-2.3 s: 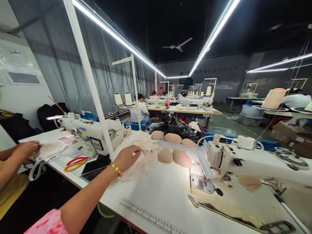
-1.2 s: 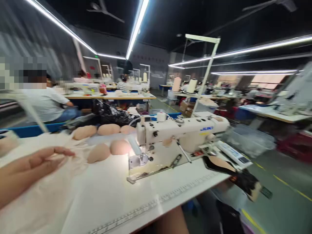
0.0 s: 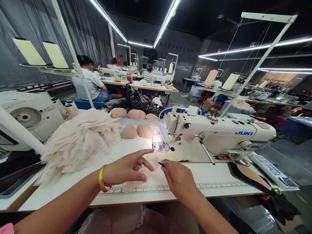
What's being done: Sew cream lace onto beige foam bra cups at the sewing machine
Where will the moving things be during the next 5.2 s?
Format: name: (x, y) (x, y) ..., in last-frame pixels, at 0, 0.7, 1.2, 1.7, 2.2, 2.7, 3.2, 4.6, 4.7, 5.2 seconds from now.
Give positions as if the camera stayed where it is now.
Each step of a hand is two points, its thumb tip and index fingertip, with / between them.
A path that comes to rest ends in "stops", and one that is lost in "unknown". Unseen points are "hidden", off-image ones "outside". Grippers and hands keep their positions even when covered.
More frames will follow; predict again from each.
cream lace piece: (154, 173) (148, 167) (146, 174) (140, 165) (141, 164) (146, 169) (151, 169) (159, 152) stops
beige foam bra cup: (145, 131) (145, 131) (145, 131) (145, 131) (146, 130) (150, 158) (151, 158) (162, 148) stops
small dark thread snips: (162, 164) (202, 160) stops
left hand: (146, 179)/(153, 152) (138, 159)/(138, 163) (146, 167)/(139, 170) (145, 143)/(140, 147) (142, 123)/(141, 125) (143, 151)/(140, 152) (147, 164)/(141, 161) (160, 149)/(158, 154) (160, 150)/(159, 154) (161, 148)/(161, 150)
right hand: (165, 167)/(163, 170) (161, 167)/(157, 161) (150, 165)/(153, 165) (148, 159)/(154, 161) (154, 149)/(156, 156) (160, 149)/(158, 157) (162, 155)/(160, 158) (170, 151)/(164, 151) stops

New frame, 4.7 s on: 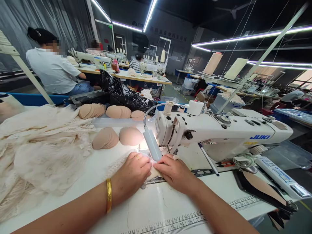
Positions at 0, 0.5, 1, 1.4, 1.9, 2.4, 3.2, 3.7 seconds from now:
cream lace piece: (147, 171) (149, 172) (149, 169) (149, 164) (126, 157) (125, 229) (139, 223) (146, 218)
beige foam bra cup: (151, 166) (153, 168) (151, 162) (151, 159) (143, 155) (121, 230) (139, 229) (148, 223)
left hand: (148, 168)/(147, 174) (150, 165)/(149, 168) (149, 162)/(151, 164) (148, 161)/(150, 162) (137, 158)/(145, 159) (119, 213)/(128, 196) (131, 222)/(137, 194) (129, 213)/(133, 204)
right hand: (163, 167)/(154, 169) (164, 166)/(155, 167) (165, 167)/(156, 167) (165, 166)/(157, 168) (158, 167)/(153, 165) outside/(140, 211) (153, 226)/(160, 179) (156, 217)/(167, 178)

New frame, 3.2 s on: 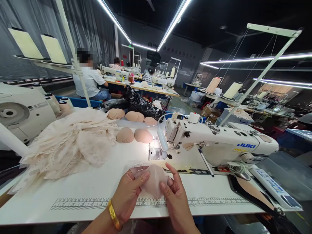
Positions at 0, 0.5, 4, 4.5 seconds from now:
cream lace piece: (153, 180) (157, 179) (158, 173) (157, 173)
beige foam bra cup: (154, 180) (158, 179) (160, 164) (160, 163)
left hand: (152, 170)/(152, 166) (151, 167)/(150, 169) (157, 170)/(159, 168) (142, 173)/(148, 170)
right hand: (162, 181)/(166, 164) (163, 179)/(171, 165) (166, 160)/(162, 161) (170, 159)/(162, 160)

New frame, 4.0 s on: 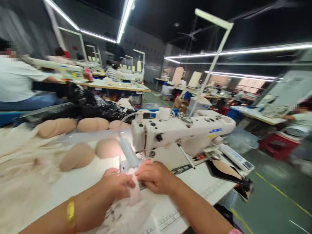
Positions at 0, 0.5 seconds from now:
left hand: (129, 201)/(133, 196) (106, 218)/(115, 209)

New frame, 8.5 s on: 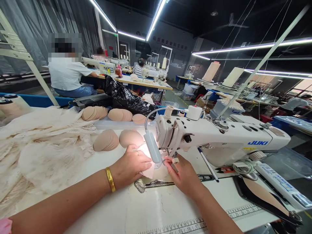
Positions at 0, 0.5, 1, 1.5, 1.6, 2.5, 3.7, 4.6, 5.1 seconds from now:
cream lace piece: (152, 166) (149, 166) (148, 160) (141, 153) (141, 148) stops
beige foam bra cup: (149, 162) (147, 162) (145, 151) (141, 151) (142, 146) stops
cream lace piece: hidden hidden hidden hidden hidden outside (106, 225) (123, 203) (141, 181)
beige foam bra cup: hidden hidden hidden hidden (97, 148) (97, 148) (100, 152) (117, 192) (142, 175)
left hand: (142, 169)/(152, 168) (143, 177)/(144, 182) unknown
right hand: (169, 163)/(164, 162) (161, 177)/(158, 182) (162, 169)/(157, 170) (161, 170)/(156, 169) (160, 172)/(156, 170) (115, 205)/(114, 198) (130, 179)/(131, 186) (147, 187)/(136, 191) (152, 179)/(147, 186)

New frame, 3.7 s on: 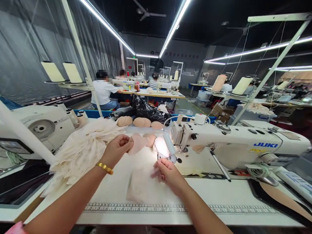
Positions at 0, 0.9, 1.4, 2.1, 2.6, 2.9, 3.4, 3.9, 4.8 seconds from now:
cream lace piece: (144, 184) (154, 167) (162, 167) (164, 167) (166, 168) (167, 166) (166, 164) (158, 156) (157, 198)
beige foam bra cup: (137, 143) (151, 162) (162, 164) (166, 164) (168, 165) (169, 162) (169, 159) (164, 154) (158, 198)
left hand: (134, 141)/(132, 144) (152, 161)/(141, 161) (153, 169)/(153, 174) (163, 163)/(164, 165) (164, 163)/(168, 164) (167, 160)/(167, 163) (167, 158)/(168, 161) (161, 156)/(164, 158) (149, 178)/(152, 180)
right hand: (156, 159)/(155, 168) (167, 160)/(161, 162) (169, 168)/(166, 172) (176, 165)/(168, 168) (175, 165)/(168, 164) (175, 163)/(170, 162) (177, 162)/(172, 163) (174, 162)/(170, 162) (168, 193)/(172, 177)

